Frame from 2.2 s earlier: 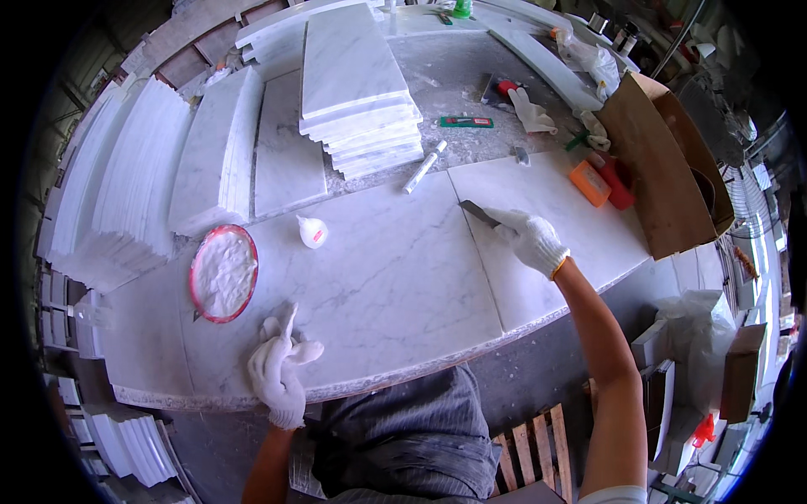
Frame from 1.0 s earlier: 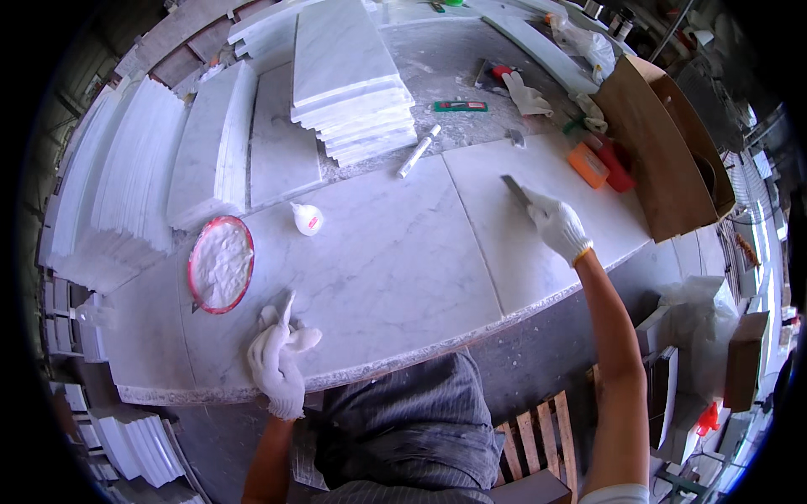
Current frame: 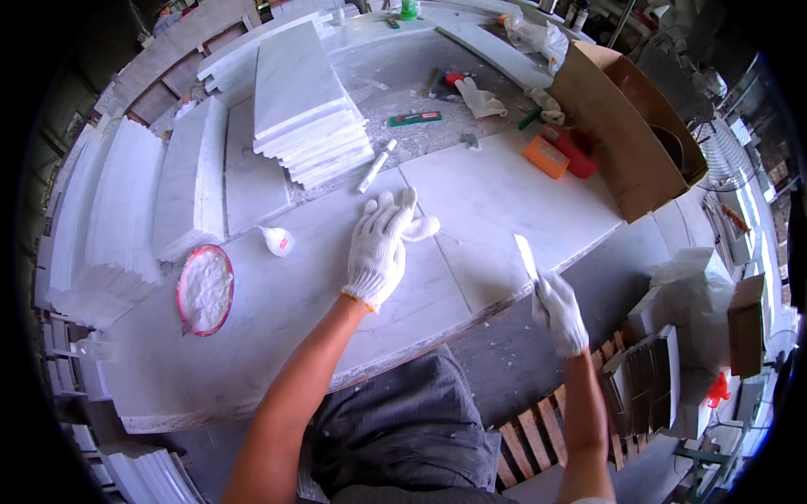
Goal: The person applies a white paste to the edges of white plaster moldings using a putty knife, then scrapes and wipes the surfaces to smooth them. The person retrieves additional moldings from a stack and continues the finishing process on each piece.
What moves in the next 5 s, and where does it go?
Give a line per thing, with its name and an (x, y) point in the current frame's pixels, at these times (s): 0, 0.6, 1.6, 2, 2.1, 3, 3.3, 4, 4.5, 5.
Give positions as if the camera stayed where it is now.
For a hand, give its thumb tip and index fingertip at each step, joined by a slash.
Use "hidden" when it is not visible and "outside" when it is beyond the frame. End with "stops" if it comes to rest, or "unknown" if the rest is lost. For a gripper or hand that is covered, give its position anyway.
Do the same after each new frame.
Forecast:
loose white work glove: (409, 217) (444, 192) (301, 345) (152, 376) (164, 367) (174, 363) stops
long steel scraper blade: (526, 257) hidden (510, 357) (382, 352) (344, 356) (309, 384) (303, 367) (320, 392) (329, 385) (328, 364)
dark steel scraper blade: (187, 328) hidden hidden hidden hidden hidden hidden hidden (318, 365) (309, 386)
left hand: (399, 235)/(410, 208) (444, 184)/(462, 184) (298, 364)/(299, 337) (160, 390)/(146, 377) (169, 383)/(155, 367) (321, 404)/(330, 398) (319, 398)/(328, 388) (320, 423)/(327, 412) (328, 404)/(334, 398) (329, 398)/(336, 392)
right hand: (542, 283)/(533, 284) (571, 362)/(563, 343) (503, 387)/(493, 387) (403, 381)/(390, 370) (378, 385)/(366, 361) (345, 413)/(336, 375) (331, 404)/(319, 371) (202, 317)/(191, 307) (347, 358)/(347, 349) (349, 398)/(331, 381)

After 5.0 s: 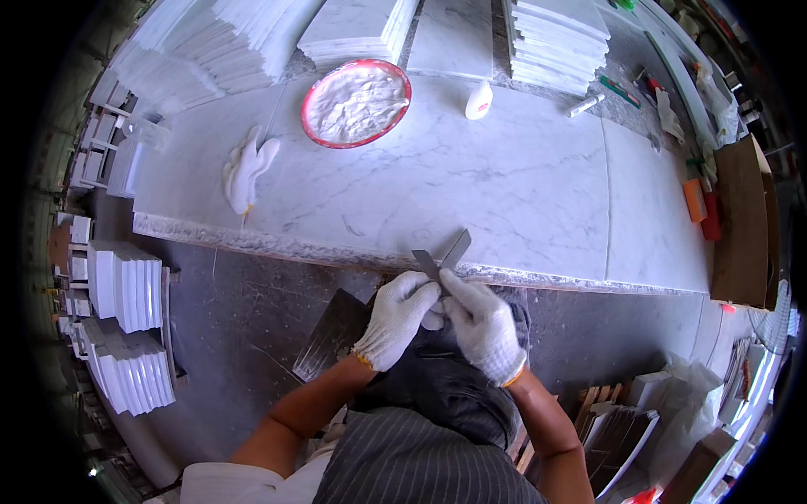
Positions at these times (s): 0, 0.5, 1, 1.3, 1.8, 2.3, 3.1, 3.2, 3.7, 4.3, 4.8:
dark steel scraper blade: (427, 265) (446, 255) (461, 253) (447, 269) (446, 272) (451, 272) (458, 262) (469, 256) (455, 265) (476, 253) (503, 245)
left hand: (437, 288)/(439, 285) (437, 283)/(440, 282) (435, 284)/(438, 283) (436, 281)/(438, 278) (436, 282)/(436, 278) (436, 283)/(435, 277) (437, 279)/(436, 273) (438, 279)/(438, 273) (438, 277)/(439, 274) (438, 275)/(438, 273) (430, 282)/(437, 262)
right hand: (458, 299)/(452, 271) (465, 288)/(462, 263) (476, 286)/(470, 261) (472, 292)/(466, 266) (476, 291)/(468, 267) (483, 292)/(475, 269) (481, 291)/(479, 265) (487, 284)/(488, 258) (479, 287)/(476, 262) (483, 288)/(485, 261) (506, 281)/(509, 252)

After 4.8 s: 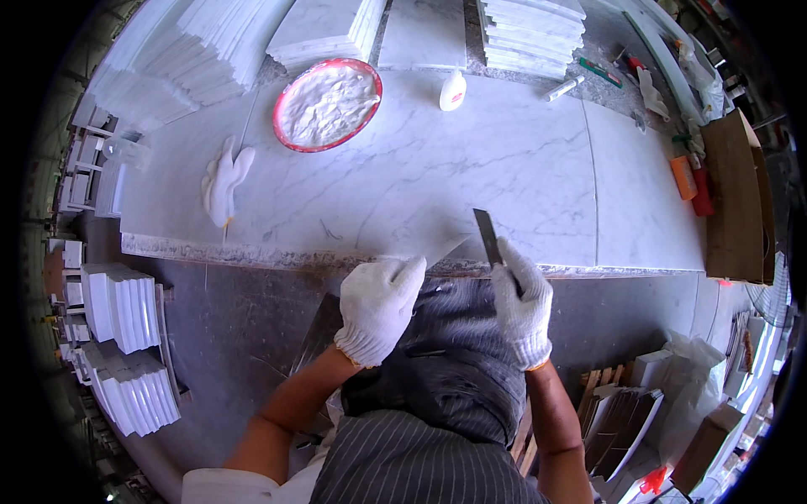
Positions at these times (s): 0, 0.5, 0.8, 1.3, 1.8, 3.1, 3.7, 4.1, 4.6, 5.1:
long steel scraper blade: (446, 251) (450, 250) (448, 253) (448, 254) (418, 222) hidden hidden hidden hidden hidden
dark steel scraper blade: (488, 237) (445, 265) (476, 254) (478, 254) (484, 248) hidden (370, 106) stops
small white glue bottle: (453, 91) (453, 91) (453, 91) (453, 91) (453, 91) (453, 91) (453, 91) (453, 91) (445, 91) (419, 83)
left hand: (415, 280)/(420, 259) (416, 288)/(427, 270) (417, 287)/(424, 270) (417, 289)/(426, 268) (402, 265)/(396, 250) (276, 139)/(272, 135) (415, 284)/(419, 246) (477, 299)/(443, 296) (451, 108)/(426, 84) (428, 99)/(394, 76)
right hand: (493, 274)/(495, 244) (481, 288)/(473, 262) (492, 288)/(486, 263) (492, 287)/(486, 262) (495, 281)/(501, 246) (374, 111)/(376, 109) (418, 373)/(407, 341) (512, 365)/(515, 350) (518, 343)/(519, 334) (515, 336)/(514, 328)

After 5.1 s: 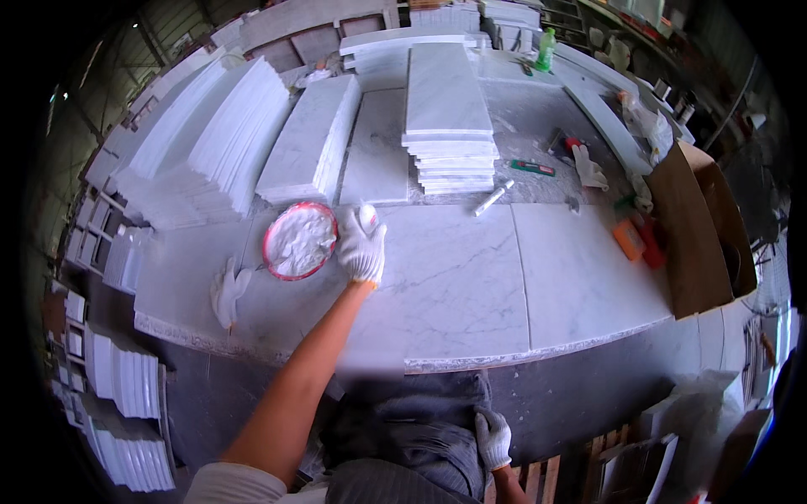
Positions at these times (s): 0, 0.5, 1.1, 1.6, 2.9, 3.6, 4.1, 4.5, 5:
left hand: (378, 228)/(350, 213) (479, 235)/(473, 214) (499, 242)/(502, 225) (611, 327)/(622, 315) outside outside outside (619, 472)/(609, 475) (625, 466)/(623, 463)
right hand: (478, 416)/(478, 410) (475, 413)/(475, 406) (516, 408)/(509, 404) (598, 432)/(592, 426) unknown

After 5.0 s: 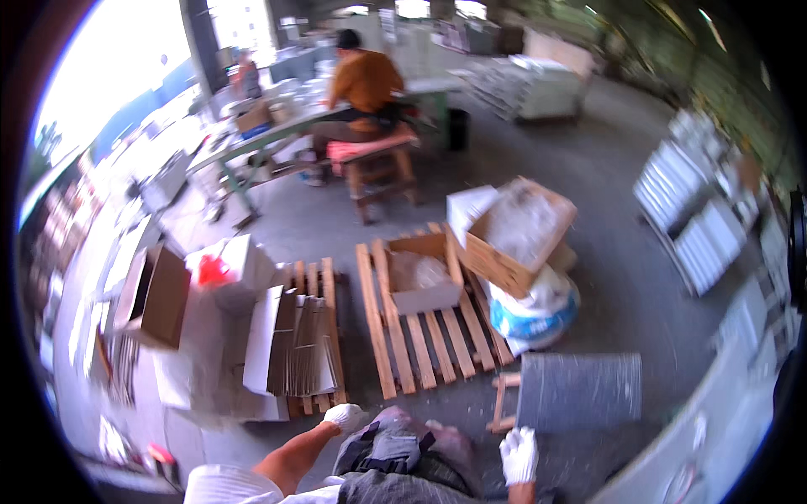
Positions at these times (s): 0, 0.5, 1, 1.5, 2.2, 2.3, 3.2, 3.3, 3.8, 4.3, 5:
left hand: (366, 421)/(362, 420) (385, 430)/(383, 427) (379, 432)/(385, 431) (366, 427)/(374, 422) (382, 437)/(379, 433) (383, 440)/(380, 436) (398, 385)/(399, 381) (410, 368)/(406, 368) (424, 358)/(419, 356) (423, 354)/(419, 354) (503, 343)/(494, 344)
right hand: (534, 432)/(525, 431) (540, 454)/(532, 456) (522, 423)/(503, 423) (524, 429)/(512, 424) (535, 477)/(555, 471) (536, 475)/(546, 474) (531, 382)/(516, 391) (537, 374)/(523, 384) (561, 341)/(547, 349) (580, 326)/(567, 331) (650, 312)/(640, 315)

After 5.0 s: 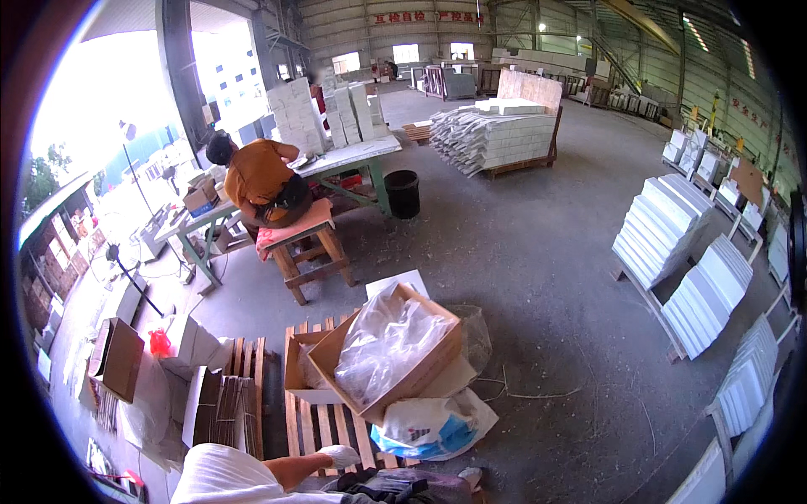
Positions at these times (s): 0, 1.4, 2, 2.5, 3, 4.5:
left hand: (354, 463)/(352, 459) (437, 405)/(437, 409) (485, 408)/(485, 409) (608, 374)/(604, 380) (619, 338)/(615, 340) (751, 394)/(748, 394)
right hand: (535, 480)/(526, 474) (516, 496)/(513, 494) (567, 474)/(561, 478) (661, 432)/(653, 433) (709, 378)/(703, 379) unknown

